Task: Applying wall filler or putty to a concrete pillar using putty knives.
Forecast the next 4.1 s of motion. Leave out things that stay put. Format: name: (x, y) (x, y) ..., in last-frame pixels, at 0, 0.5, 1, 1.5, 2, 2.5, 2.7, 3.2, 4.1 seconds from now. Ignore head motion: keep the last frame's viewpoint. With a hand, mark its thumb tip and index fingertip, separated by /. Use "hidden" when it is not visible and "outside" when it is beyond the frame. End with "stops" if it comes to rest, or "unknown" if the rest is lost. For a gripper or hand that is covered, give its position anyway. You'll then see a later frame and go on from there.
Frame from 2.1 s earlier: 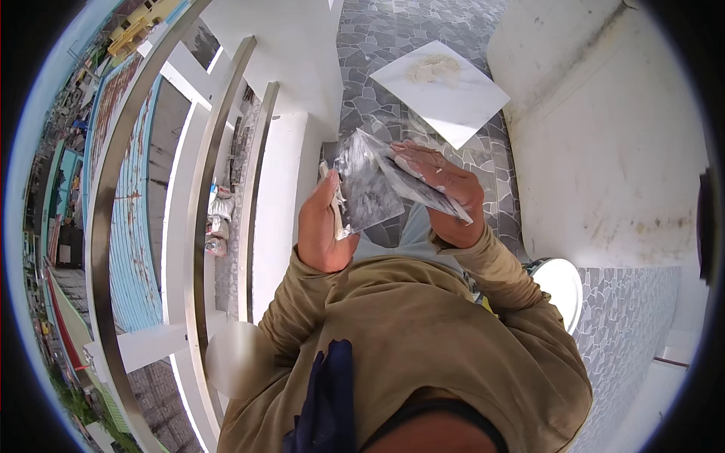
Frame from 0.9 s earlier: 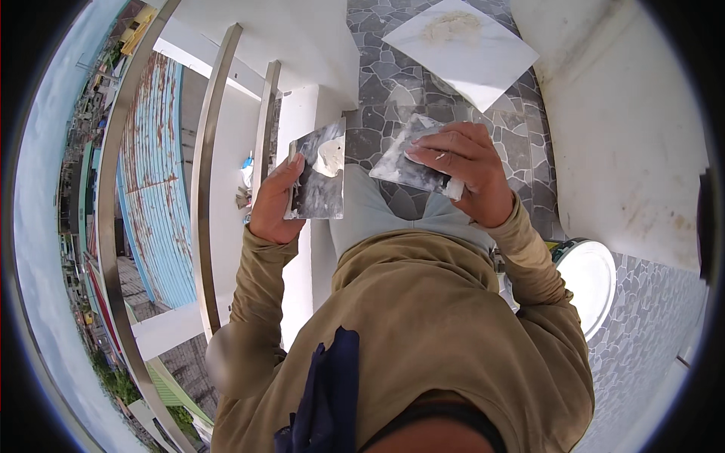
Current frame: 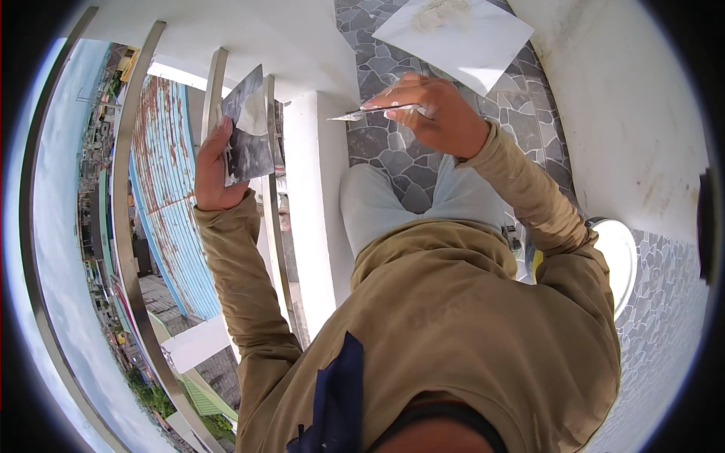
wide steel putty scraper: (248, 128) (187, 80) (170, 90) (184, 100) (185, 99) (186, 109) (194, 93) stops
wide steel putty scraper: (374, 111) (358, 75) (349, 80) (339, 73) (340, 67) (332, 70) (343, 70) (318, 60) (326, 60)
left hand: (229, 124)/(244, 108) (170, 88)/(182, 76) (162, 97)/(172, 88) (168, 92)/(178, 90) (166, 96)/(176, 90) (182, 98)/(182, 88) (189, 97)/(184, 86) (200, 94)/(185, 83) (174, 97)/(181, 80)
right hand: (400, 114)/(386, 111) (354, 68)/(358, 70) (350, 69)/(350, 65) (336, 63)/(342, 63) (333, 57)/(339, 56) (328, 54)/(335, 54) (335, 65)/(342, 66) (308, 44)/(312, 47) (324, 53)/(330, 53)

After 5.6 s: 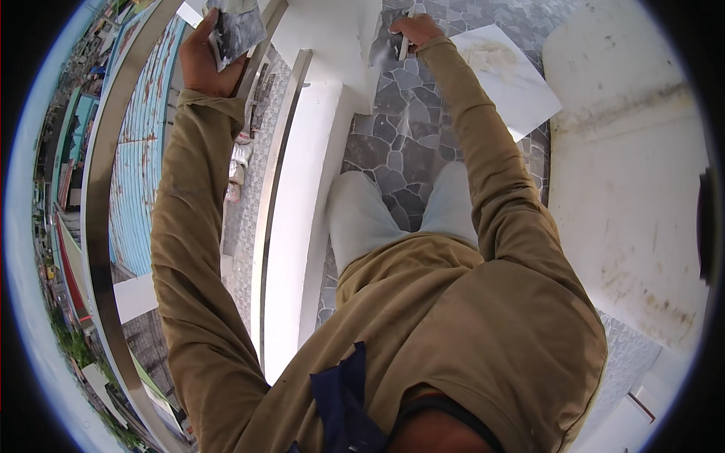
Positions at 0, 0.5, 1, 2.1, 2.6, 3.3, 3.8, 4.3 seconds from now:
wide steel putty scraper: (239, 29) (236, 27) (242, 15) (262, 25) (336, 28) (295, 29) (253, 24) (234, 30)
wide steel putty scraper: (389, 40) (371, 31) (377, 62) (377, 25) (423, 52) (397, 64) (374, 69) (359, 41)
left hand: (205, 22)/(223, 13) (212, 21)/(227, 13) (231, 32)/(236, 1) (246, 13)/(257, 15) (310, 18)/(321, 21) (273, 8)/(291, 9) (230, 14)/(249, 9) (210, 20)/(226, 10)
right hand: (383, 32)/(387, 35) (374, 22)/(381, 26) (377, 51)/(381, 53) (381, 34)/(377, 33) (452, 73)/(422, 29) (437, 66)/(405, 55) (375, 56)/(377, 58) (354, 28)/(357, 29)

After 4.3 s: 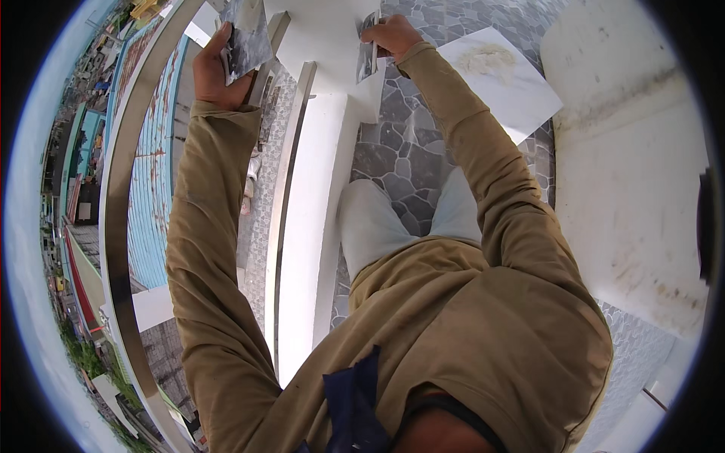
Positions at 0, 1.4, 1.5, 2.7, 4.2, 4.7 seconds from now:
wide steel putty scraper: (247, 39) (252, 42) (254, 41) (236, 49) (242, 48) (267, 39)
wide steel putty scraper: (368, 48) (374, 40) (372, 36) (383, 78) (379, 59) outside
left hand: (223, 29)/(239, 20) (231, 30)/(247, 22) (232, 30)/(247, 22) (223, 41)/(236, 35) (232, 34)/(246, 25) (247, 29)/(258, 24)
right hand: (363, 36)/(365, 36) (371, 29)/(375, 29) (369, 22)/(373, 23) (386, 62)/(394, 66) (386, 36)/(392, 37) outside

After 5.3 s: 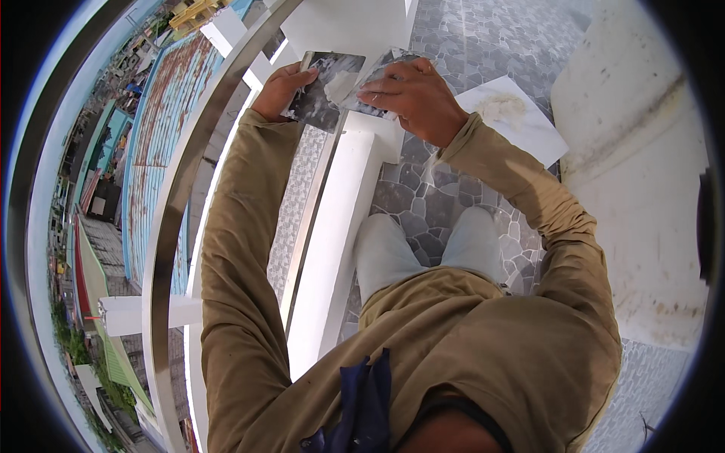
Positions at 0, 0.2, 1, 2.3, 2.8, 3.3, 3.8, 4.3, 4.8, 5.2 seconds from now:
wide steel putty scraper: (326, 91) (309, 79) (301, 74) (298, 72) (296, 75) (284, 77) (289, 76) (293, 75) (290, 74) (297, 73)
wide steel putty scraper: (377, 86) (409, 100) (400, 63) (391, 53) (403, 92) (399, 60) (379, 54) (404, 86) (406, 33) (402, 85)
left hand: (314, 68)/(326, 70) (298, 64)/(309, 66) (287, 67)/(300, 64) (284, 68)/(297, 62) (282, 66)/(295, 61) (274, 78)/(285, 70) (274, 72)/(286, 68) (274, 70)/(289, 66) (276, 69)/(289, 65) (280, 66)/(295, 62)
right hand: (396, 102)/(370, 95) (412, 99)/(412, 94) (404, 56)/(409, 60) (389, 38)/(391, 41) (405, 75)/(409, 79) (400, 41)/(403, 45) (378, 34)/(378, 40) (400, 64)/(406, 67) (410, 28)/(415, 33) (401, 72)/(408, 74)

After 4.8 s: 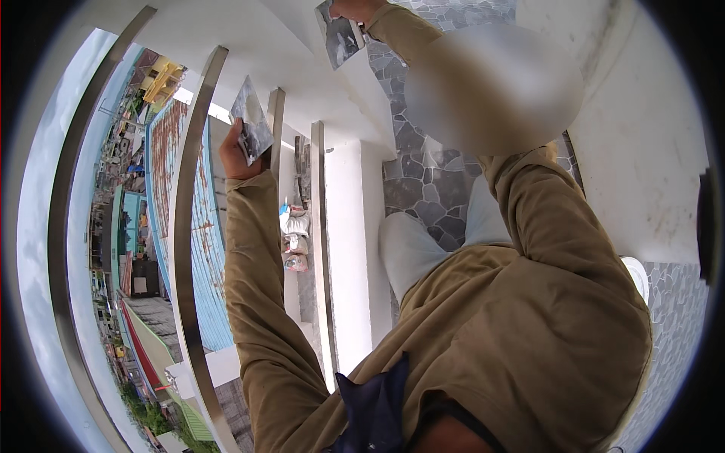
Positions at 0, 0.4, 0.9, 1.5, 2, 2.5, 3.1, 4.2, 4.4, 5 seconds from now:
wide steel putty scraper: (252, 120) (257, 117) (254, 118) (249, 130) (258, 117) (262, 112) (262, 113) (270, 106) (265, 112) (270, 104)
wide steel putty scraper: (340, 35) (363, 85) (297, 34) (323, 57) (363, 68) (315, 33) (344, 54) (362, 48) (333, 36) (369, 67)
left hand: (237, 121)/(247, 112) (239, 118)/(251, 108) (240, 120)/(250, 110) (240, 121)/(249, 112) (238, 119)/(251, 110) (246, 112)/(256, 104) (243, 115)/(254, 107) (251, 106)/(261, 98) (248, 111)/(258, 104) (253, 104)/(260, 96)
right hand: (340, 29)/(349, 31) (356, 73)/(365, 71) (285, 7)/(287, 11) (318, 29)/(324, 30) (353, 56)/(362, 53) (302, 14)/(306, 17) (330, 37)/(339, 37) (363, 46)/(369, 43) (341, 46)/(341, 38) (364, 51)/(367, 48)

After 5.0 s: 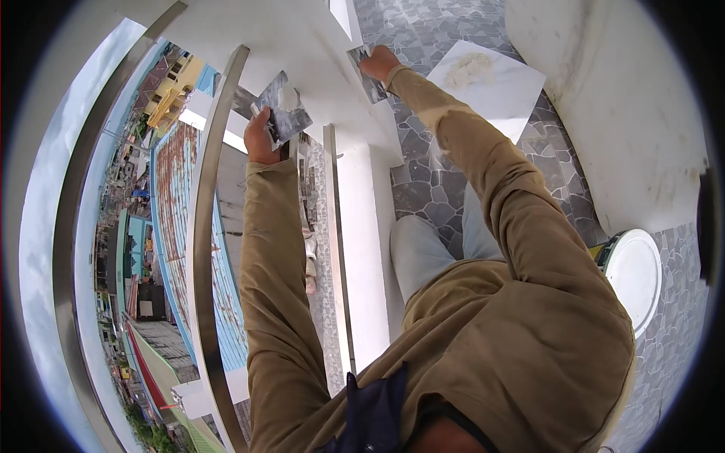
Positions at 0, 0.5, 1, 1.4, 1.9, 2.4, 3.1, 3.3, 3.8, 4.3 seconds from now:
wide steel putty scraper: (282, 109) (298, 92) (315, 78) (307, 103) (273, 111) (284, 123) (283, 120) (286, 121) (288, 117) (292, 117)
wide steel putty scraper: (369, 75) outside outside (329, 74) (415, 168) (382, 157) (375, 145) (369, 143) (381, 145) (385, 147)
left hand: (267, 108)/(273, 102) (281, 90)/(288, 85) (298, 73)/(304, 68) (292, 86)/(304, 90) (255, 108)/(263, 102) (277, 123)/(259, 106) (282, 125)/(266, 106) (280, 119)/(269, 103) (275, 112)/(275, 102) (263, 108)/(272, 101)
right hand: (364, 59)/(366, 58) outside outside (371, 78)/(325, 65) (416, 159)/(419, 159) (383, 147)/(385, 148) (375, 131)/(379, 134) (370, 130)/(373, 132) (382, 134)/(385, 137) (382, 134)/(384, 137)

